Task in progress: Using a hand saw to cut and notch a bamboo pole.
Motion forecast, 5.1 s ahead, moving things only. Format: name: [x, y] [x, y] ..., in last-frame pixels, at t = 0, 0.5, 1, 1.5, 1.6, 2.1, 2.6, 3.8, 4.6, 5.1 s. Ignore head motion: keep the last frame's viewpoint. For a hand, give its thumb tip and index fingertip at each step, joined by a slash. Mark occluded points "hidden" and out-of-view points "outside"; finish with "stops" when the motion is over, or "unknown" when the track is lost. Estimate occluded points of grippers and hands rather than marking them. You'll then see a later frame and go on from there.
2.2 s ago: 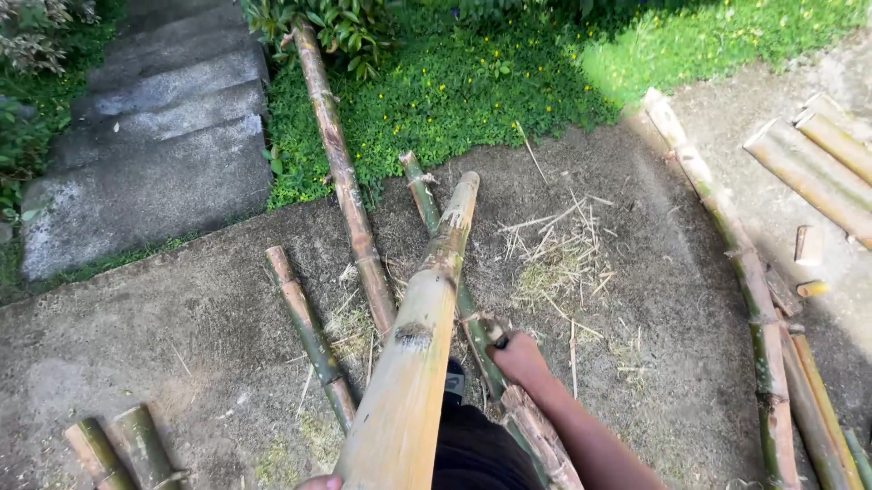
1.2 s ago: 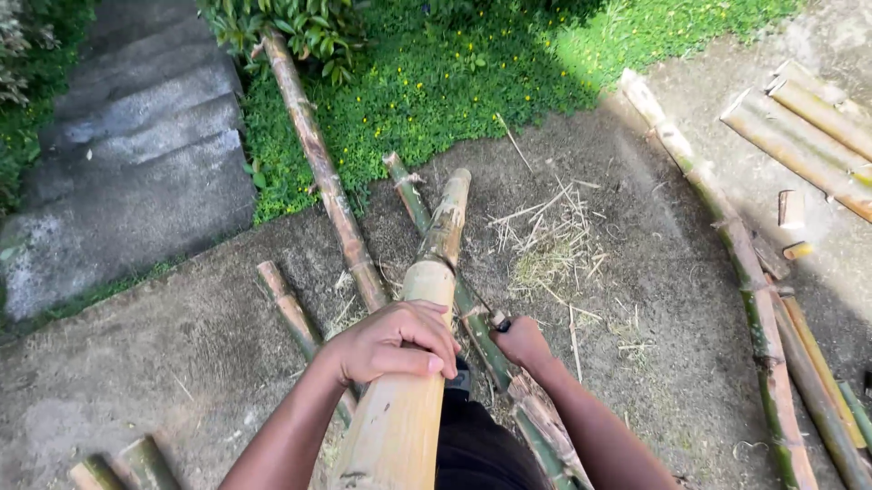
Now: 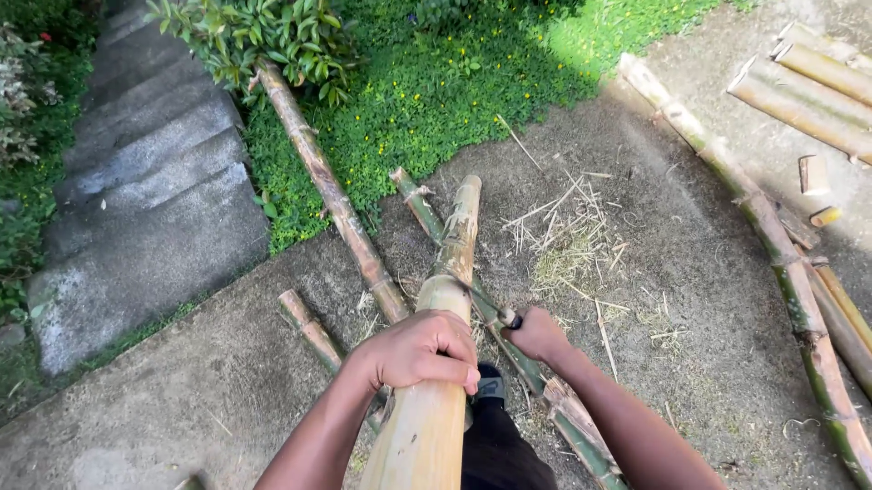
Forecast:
thick pale bamboo pole: [443, 297] [427, 296] [451, 281] [461, 271] [458, 273] [452, 283] [453, 276] stops
machete with black handle: [496, 309] [492, 318] [504, 292] [506, 301] [505, 296] [505, 294] [494, 290] [502, 295] [503, 308] [505, 301]
left hand: [471, 382]/[469, 389] [456, 383]/[445, 393] [479, 375]/[467, 383] [493, 363]/[482, 372] [490, 366]/[480, 374] [489, 371]/[482, 380] [492, 372]/[482, 380] [489, 373]/[480, 381] [484, 370]/[477, 376] [480, 373]/[474, 378]
right hand: [505, 331]/[515, 329] [498, 334]/[505, 327] [509, 318]/[521, 322] [513, 323]/[523, 322] [517, 322]/[530, 327] [519, 314]/[530, 317] [514, 312]/[527, 313] [524, 317]/[536, 318] [515, 335]/[524, 336] [513, 328]/[525, 331]

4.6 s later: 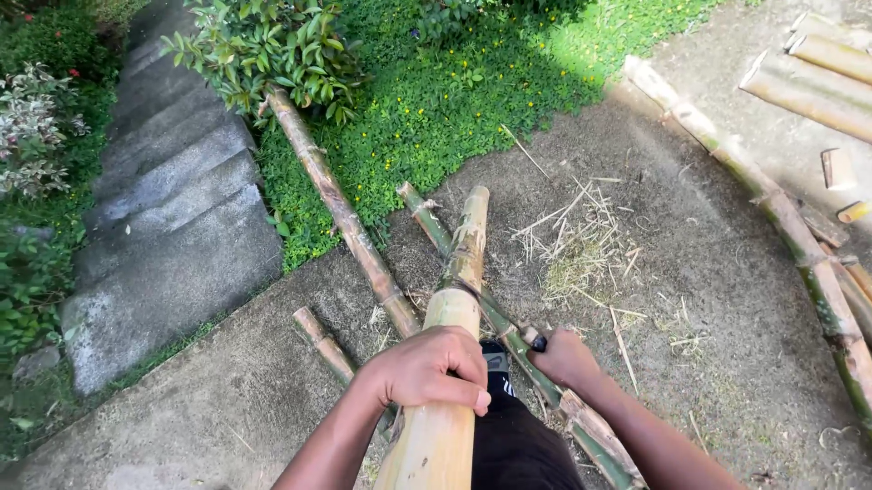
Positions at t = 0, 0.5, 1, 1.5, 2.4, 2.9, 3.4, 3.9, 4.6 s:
machete with black handle: [515, 324] [518, 316] [499, 332] [519, 303] [522, 318] [501, 331] [509, 333] [512, 332] [498, 326]
right hand: [528, 352]/[538, 353] [526, 344]/[540, 347] [530, 352]/[544, 351] [543, 334]/[552, 342] [527, 351]/[540, 353] [514, 361]/[523, 353] [516, 356]/[527, 358] stops

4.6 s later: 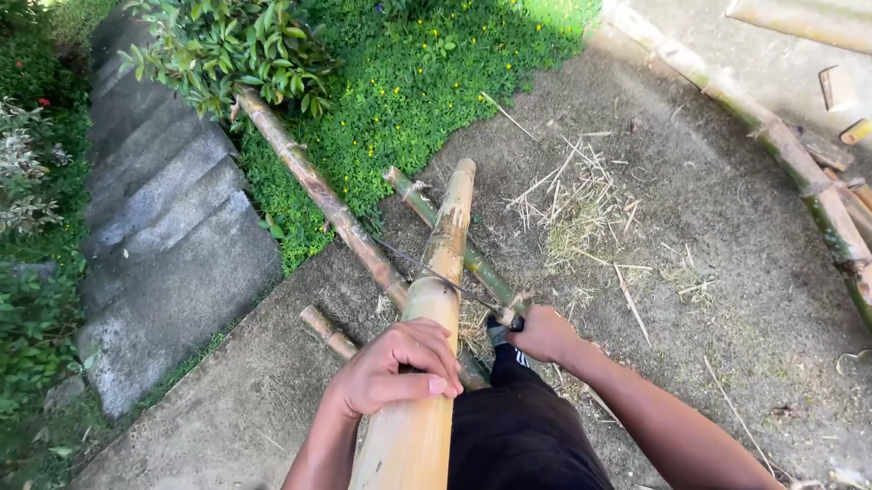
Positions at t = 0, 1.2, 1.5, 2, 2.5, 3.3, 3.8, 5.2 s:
thick pale bamboo pole: [433, 297] [430, 295] [434, 289] [449, 279] [443, 275] [468, 279] [464, 280] [453, 286]
machete with black handle: [488, 306] [493, 289] [486, 296] [494, 288] [498, 300] [518, 280] [512, 298] [518, 295]
left hand: [440, 393]/[451, 394] [453, 366]/[457, 376] [379, 346]/[412, 322] [407, 416]/[415, 378] [377, 421]/[390, 399] [489, 218]/[469, 222] [479, 228]/[457, 240] [457, 244]/[441, 254]
right hand: [507, 339]/[523, 334] [487, 306]/[497, 320] [485, 306]/[489, 303] [486, 299]/[499, 314] [489, 305]/[497, 309] [505, 288]/[514, 293] [508, 309]/[516, 310] [505, 296]/[528, 310]

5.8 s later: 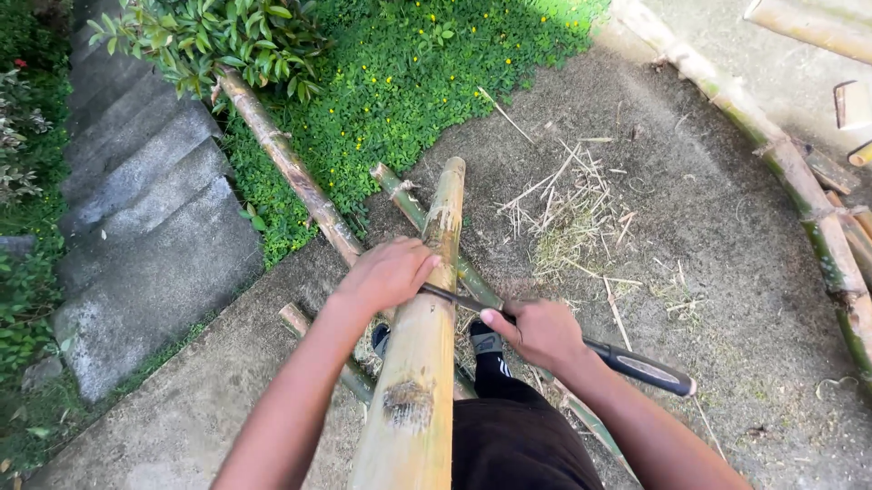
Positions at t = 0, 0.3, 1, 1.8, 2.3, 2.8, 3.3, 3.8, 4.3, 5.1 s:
thick pale bamboo pole: [426, 306] [430, 306] [433, 309] [440, 299] [433, 297] [432, 299] [436, 299] [428, 319] [445, 333] [444, 306]
machete with black handle: [499, 314] [499, 311] [500, 308] [503, 301] [492, 257] [497, 283] [510, 263] [553, 288] [570, 306] [573, 305]
left hand: [436, 258]/[421, 267] [440, 265]/[424, 270] [449, 262]/[435, 266] [430, 254]/[413, 258] [432, 226]/[422, 225] [440, 245]/[426, 247] [397, 305]/[416, 253] [469, 436]/[395, 400] [501, 451]/[411, 428] [511, 350]/[488, 352]
right hand: [483, 313]/[509, 322] [485, 313]/[513, 322] [487, 310]/[512, 319] [483, 303]/[514, 310] [476, 259]/[497, 271] [484, 285]/[506, 291] [512, 267]/[526, 286] [566, 301]/[570, 339] [582, 301]/[586, 335] [590, 315]/[591, 358]

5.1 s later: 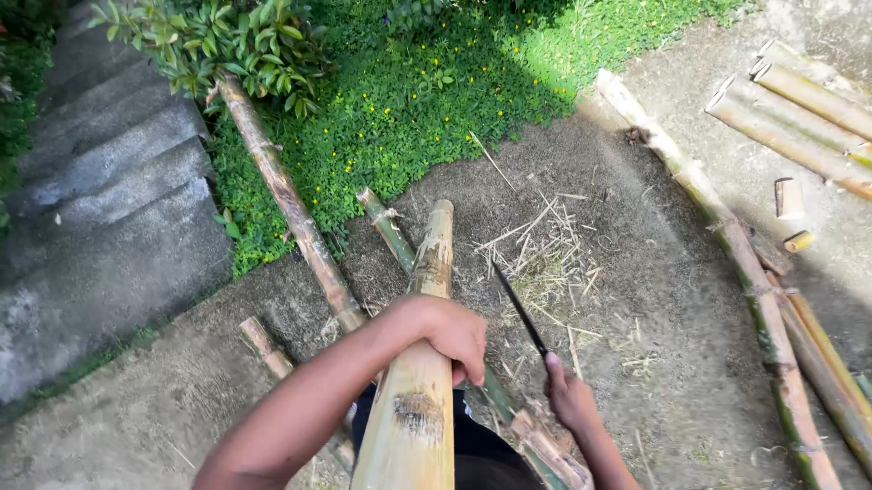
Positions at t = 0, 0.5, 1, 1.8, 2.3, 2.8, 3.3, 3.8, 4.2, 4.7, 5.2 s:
thick pale bamboo pole: [421, 333] [418, 330] [416, 310] [414, 316] [414, 313] [417, 319] [417, 320] [411, 308] stops
machete with black handle: [540, 346] [515, 349] [476, 317] [480, 283] [482, 293] [478, 278] [483, 269] [479, 299] [480, 267] [475, 274] [476, 262]
left hand: [482, 382]/[459, 383] [474, 329]/[450, 339] [429, 252]/[417, 254] [434, 241]/[419, 249] [427, 247]/[414, 253] [424, 240]/[412, 246] [425, 243]/[415, 246] [411, 261]/[393, 268] [422, 235]/[410, 241] [414, 239]/[401, 247] [423, 228]/[413, 232]
right hand: [555, 357]/[552, 399] [529, 358]/[528, 399] [470, 319]/[488, 334] [467, 285]/[491, 300] [466, 294]/[495, 309] [464, 279]/[495, 299] [466, 272]/[502, 289] [461, 302]/[495, 311] [463, 268]/[493, 282] [459, 274]/[498, 297] [461, 260]/[490, 278]

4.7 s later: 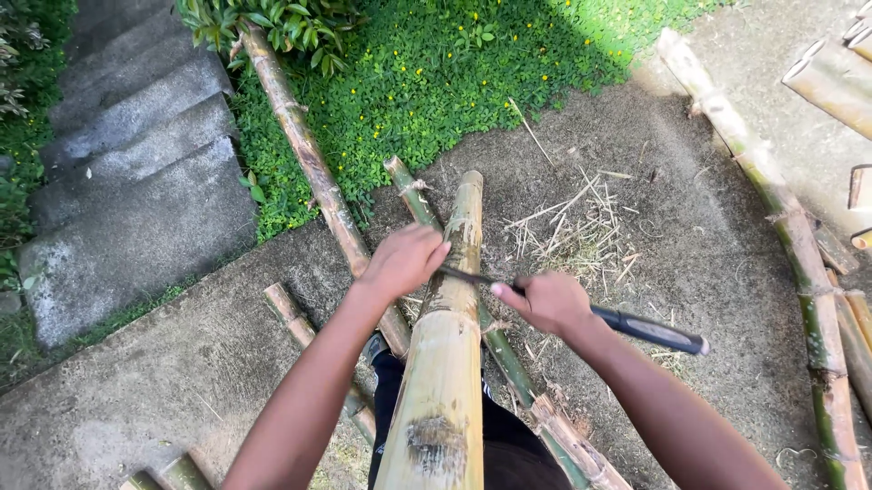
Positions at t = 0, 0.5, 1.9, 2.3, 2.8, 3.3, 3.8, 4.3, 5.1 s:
machete with black handle: [511, 287] [511, 269] [510, 308] [512, 278] [510, 279] [506, 352] [514, 341] [519, 357] [520, 344]
left hand: [447, 246]/[432, 252] [456, 229]/[445, 230] [445, 259]/[428, 264] [450, 236]/[436, 240] [454, 234]/[443, 239] [458, 290]/[439, 292] [463, 281]/[441, 285] [478, 303]/[457, 299] [469, 284]/[449, 284]
right hand: [493, 286]/[532, 308] [495, 267]/[523, 284] [493, 305]/[526, 325] [493, 276]/[521, 292] [493, 276]/[526, 301] [489, 354]/[516, 370] [501, 344]/[519, 361] [504, 363]/[518, 366] [502, 342]/[518, 349]

